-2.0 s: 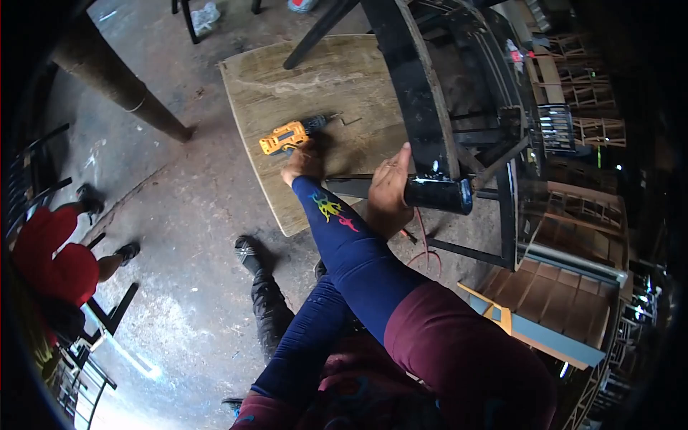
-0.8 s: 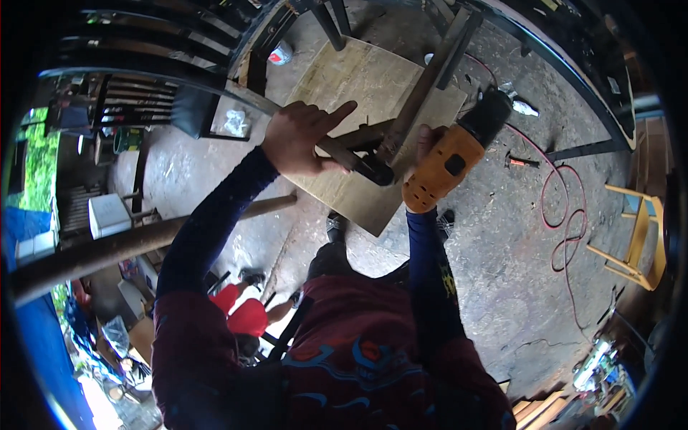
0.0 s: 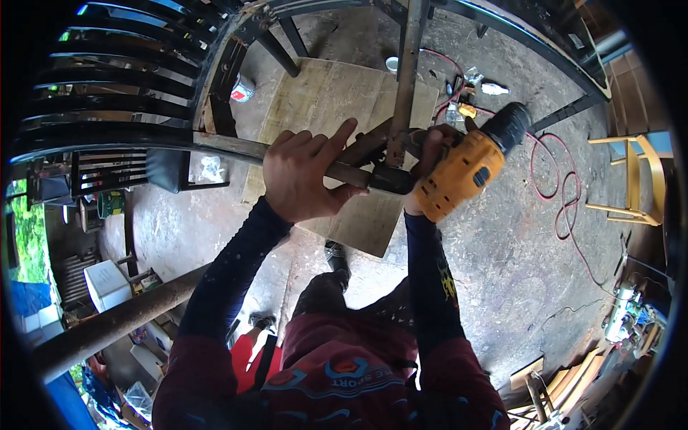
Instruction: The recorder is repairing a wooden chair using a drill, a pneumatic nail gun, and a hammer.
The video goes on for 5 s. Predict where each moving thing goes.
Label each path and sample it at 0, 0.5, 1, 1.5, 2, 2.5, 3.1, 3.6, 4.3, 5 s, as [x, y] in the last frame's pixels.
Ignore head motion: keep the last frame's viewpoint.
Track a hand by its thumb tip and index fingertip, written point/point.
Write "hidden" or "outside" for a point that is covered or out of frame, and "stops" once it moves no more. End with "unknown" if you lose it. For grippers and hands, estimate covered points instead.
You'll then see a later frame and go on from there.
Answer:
orange cordless drill: [468, 167] [400, 140] [401, 136] [401, 136] [401, 136] [401, 136] [401, 136] [401, 136] [401, 136] [430, 136]
black wooden chair frame without seat: [290, 134] [311, 114] [257, 118] [258, 138] [281, 128] [304, 62] [317, 80] [324, 54] [288, 91] [343, 93]
left hand: [363, 191]/[351, 122] [340, 218]/[269, 144] [340, 230]/[349, 147] [271, 229]/[333, 210] [332, 203]/[357, 168] [311, 189]/[272, 90] [289, 132]/[286, 84] [275, 150]/[269, 101] [362, 192]/[304, 233] [398, 185]/[326, 221]
right hand: [428, 134]/[449, 123] [411, 149]/[411, 127] [395, 182]/[384, 138] [364, 197]/[362, 173] [371, 205]/[368, 171] [387, 192]/[419, 149] [394, 163]/[374, 143] [448, 102]/[438, 58] [419, 34]/[388, 40] [409, 137]/[399, 120]

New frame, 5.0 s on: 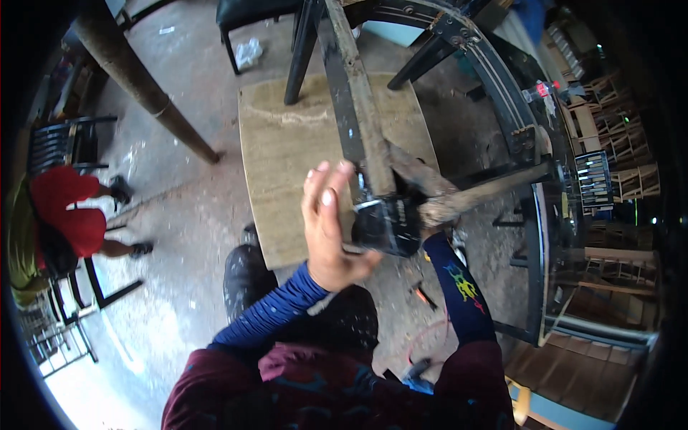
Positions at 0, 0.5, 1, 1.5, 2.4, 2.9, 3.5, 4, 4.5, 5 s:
orange cordless drill: [467, 230] [600, 284] [570, 74] [549, 103] [535, 61] [539, 39] [503, 9] [553, 34] [594, 104] [608, 160]
black wooden chair frame without seat: [419, 129] [399, 139] [422, 114] [406, 112] [416, 104] [425, 97] stops
left hand: [383, 232]/[318, 177] [307, 248]/[335, 272] [366, 208]/[389, 199] [372, 217]/[383, 218] [374, 221]/[385, 216] [383, 212]/[383, 225] [383, 213]/[382, 228] [382, 212]/[387, 220] [385, 213]/[381, 229] [387, 214]/[378, 232]
right hand: [388, 213]/[396, 196] [576, 323]/[568, 271] [591, 151]/[545, 125] [641, 143]/[615, 121] [586, 144]/[544, 117] [559, 5]/[524, 55] [591, 85]/[514, 68] [592, 104]/[533, 86] [599, 137]/[586, 116] [596, 158]/[580, 120]

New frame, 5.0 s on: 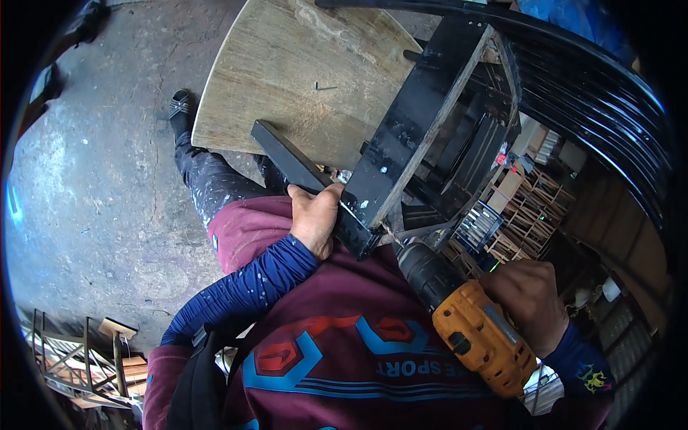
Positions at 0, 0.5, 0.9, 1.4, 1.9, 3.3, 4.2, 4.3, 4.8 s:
orange cordless drill: [473, 325] [481, 316] [498, 296] [499, 283] [508, 270] [485, 246] [471, 220] [472, 222] [596, 105]
black wooden chair frame without seat: [441, 129] [447, 127] [446, 129] [449, 128] [453, 129] [457, 130] [406, 129] [401, 125] [431, 103]
left hand: [345, 184]/[323, 182] [345, 184]/[324, 183] [345, 187]/[314, 184] [345, 188]/[311, 182] [348, 190]/[311, 185] [352, 189]/[309, 186] [344, 171]/[322, 173] [344, 168]/[325, 170] [341, 175]/[327, 175]
right hand: [476, 304]/[487, 285] [488, 296]/[495, 273] [492, 282]/[500, 257] [495, 258]/[503, 241] [506, 239]/[505, 224] [487, 214]/[479, 203] [457, 166]/[463, 161] [452, 168]/[456, 159] [634, 116]/[634, 115]

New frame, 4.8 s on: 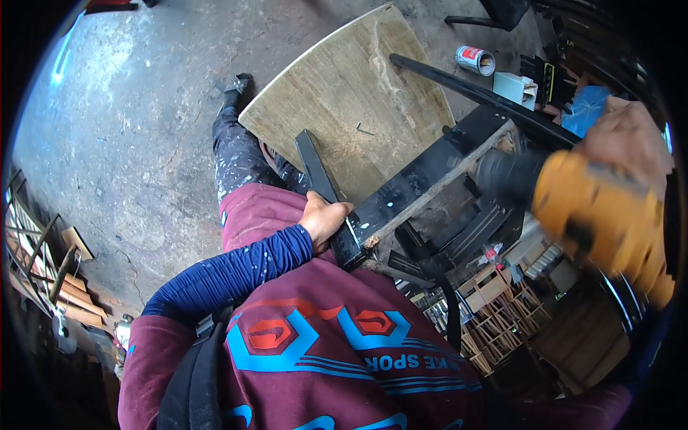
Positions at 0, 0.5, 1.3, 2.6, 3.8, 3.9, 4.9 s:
orange cordless drill: [586, 210] [501, 248] [423, 303] [363, 147] hidden hidden [375, 155]
black wooden chair frame without seat: [446, 183] [377, 164] [362, 145] [332, 164] [435, 172] [434, 172] [449, 163]
left hand: [349, 205]/[337, 202] [330, 190]/[342, 199] [314, 171]/[325, 192] [176, 161]/[157, 144] [332, 243]/[387, 199] [332, 242]/[387, 198] [341, 231]/[370, 199]
right hand: [619, 221]/[619, 220] [472, 255]/[475, 241] [396, 304]/[397, 292] [354, 167]/[378, 158] [456, 252]/[468, 251] [454, 251]/[463, 250] [457, 251]/[460, 248]

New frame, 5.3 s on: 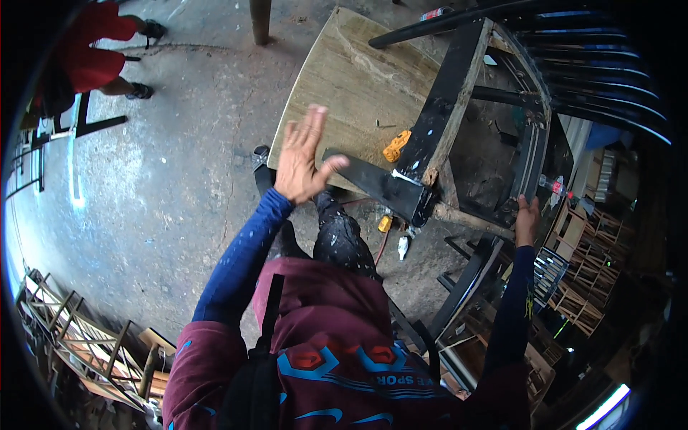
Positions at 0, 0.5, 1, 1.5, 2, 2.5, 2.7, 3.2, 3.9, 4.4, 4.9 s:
black wooden chair frame without seat: [473, 129] [456, 132] [438, 112] [444, 117] [485, 139] [463, 109] [450, 96] [461, 105] [498, 184] [485, 222] [486, 218]
left hand: [354, 169]/[343, 118] [314, 173]/[308, 142] [281, 150]/[237, 140] [272, 115]/[226, 107] [349, 202]/[322, 137] [432, 219]/[415, 128] [395, 201]/[361, 122] [368, 137]/[355, 134] [368, 131]/[355, 128] [420, 190]/[430, 146] [447, 187]/[452, 128]
right hand: [523, 197]/[531, 195] [523, 196]/[530, 194] [521, 186]/[528, 185] [520, 190]/[527, 186] [529, 197]/[539, 200] [537, 224]/[525, 198] [505, 227]/[502, 199] [457, 178]/[452, 175] [421, 177]/[457, 174] [421, 178]/[459, 189] [423, 178]/[457, 197]

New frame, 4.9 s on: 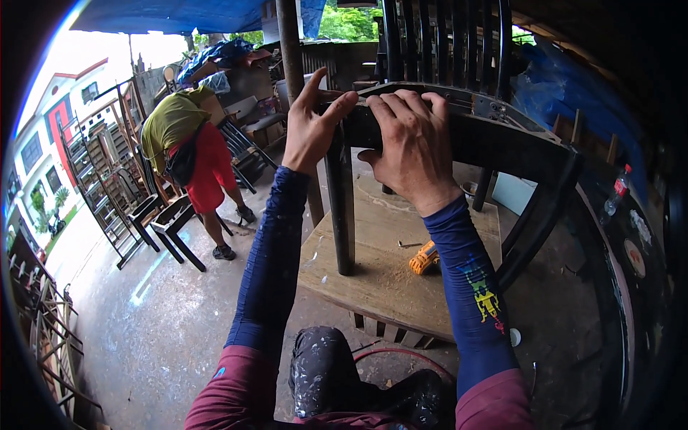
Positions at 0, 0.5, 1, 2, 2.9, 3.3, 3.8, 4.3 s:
black wooden chair frame without seat: [464, 129] [455, 122] [444, 134] [421, 113] stops
red air hose: [398, 350] [398, 350] [398, 350] [472, 426] [447, 405] [422, 382] [447, 392] [423, 350]
yellow pneumatic nail gun: [468, 424] [468, 424] [468, 424] [468, 424] [468, 424] [468, 424] outside [537, 376]
left hand: [355, 98]/[326, 71] [336, 92]/[359, 95] [349, 101]/[366, 94] [479, 373]/[490, 370] [438, 385]/[440, 387] [437, 349]/[440, 346] [496, 374]/[510, 369] [512, 320]/[524, 307]
right hand: [372, 144]/[375, 103] [360, 141]/[373, 105] [502, 252]/[522, 216] outside/[463, 426] [468, 427]/[464, 428] [476, 379]/[473, 376] outside [520, 385]/[528, 376]

